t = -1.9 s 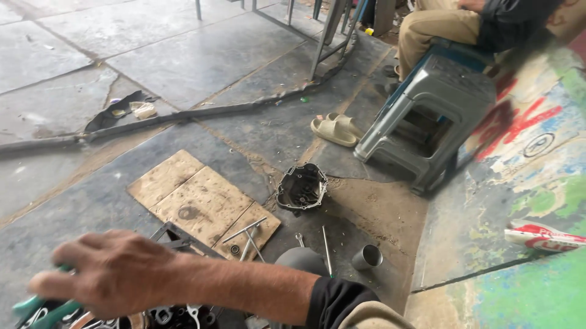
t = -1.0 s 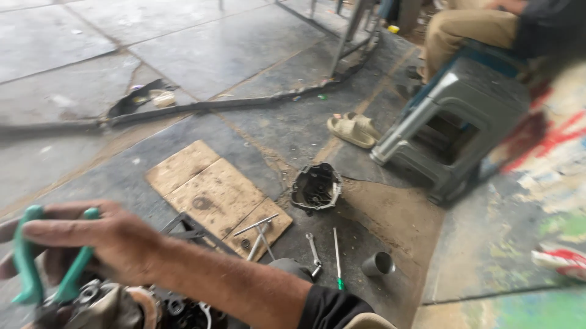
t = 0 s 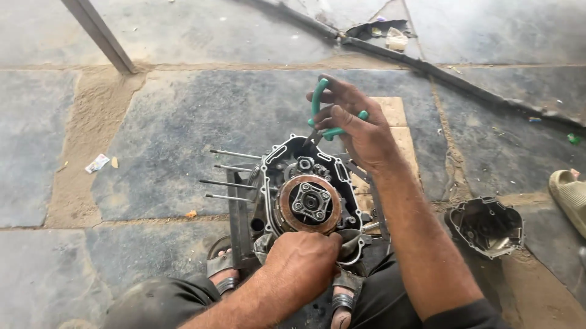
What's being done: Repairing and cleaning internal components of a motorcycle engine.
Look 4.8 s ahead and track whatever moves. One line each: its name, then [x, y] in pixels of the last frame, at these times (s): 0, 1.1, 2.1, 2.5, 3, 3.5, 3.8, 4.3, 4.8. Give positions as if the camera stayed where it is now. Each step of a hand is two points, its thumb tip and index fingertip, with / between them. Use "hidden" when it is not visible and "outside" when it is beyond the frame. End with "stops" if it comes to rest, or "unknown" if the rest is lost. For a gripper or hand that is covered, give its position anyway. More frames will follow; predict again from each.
green-handled pliers: [327, 119] [311, 145] [326, 129] [327, 125] [329, 129] [336, 133] [328, 135] [333, 131] [312, 128]
dirty olive-grey rag: [320, 249] [317, 247] [315, 248] [314, 247] [311, 246] [310, 246] [311, 247] [308, 232] [308, 232]
left hand: [337, 275]/[329, 252] [339, 279]/[327, 257] [337, 278]/[324, 259] [336, 278]/[324, 258] [337, 274]/[323, 258] [337, 275]/[326, 257] [332, 275]/[322, 260] [294, 191]/[270, 176] [325, 150]/[302, 129]
right hand: [337, 109]/[325, 79] [318, 137]/[293, 125] [338, 109]/[324, 84] [344, 96]/[336, 78] [340, 104]/[349, 83] [326, 113]/[350, 91] [296, 127]/[341, 93] [305, 121]/[340, 111] [306, 122]/[331, 129]

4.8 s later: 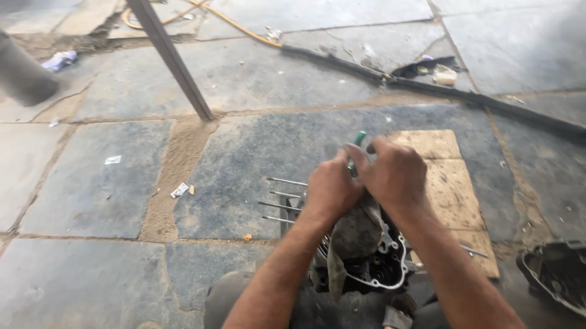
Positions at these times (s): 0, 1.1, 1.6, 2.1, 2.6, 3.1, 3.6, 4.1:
green-handled pliers: [354, 155] [370, 159] [364, 161] [365, 160] [367, 157] [360, 162] [353, 154] [359, 154]
dirty olive-grey rag: [352, 241] [336, 241] [345, 227] [339, 247] stops
left hand: [366, 174]/[346, 157] [391, 267]/[377, 241] [383, 251]/[368, 225] [362, 226]/[343, 187] [371, 171]/[367, 167] [372, 176]/[371, 173] [368, 175]/[359, 153] [364, 159]/[367, 155]
right hand: [349, 150]/[372, 157] [347, 146]/[372, 133] [344, 169]/[369, 136] [346, 176]/[370, 139] [342, 153]/[375, 145] [377, 157]/[356, 121] [350, 143]/[344, 129] [341, 163]/[349, 134]

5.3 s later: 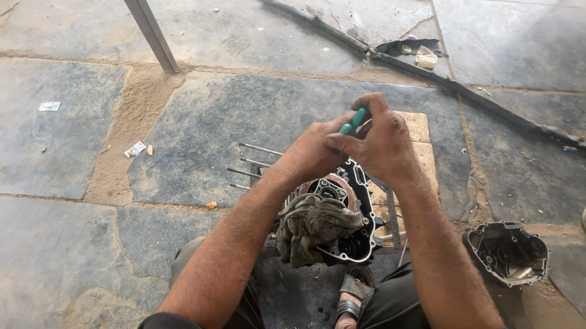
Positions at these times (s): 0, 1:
left hand: [347, 147]/[358, 112] [351, 137]/[346, 107]
right hand: [327, 142]/[357, 108] [325, 154]/[349, 91]

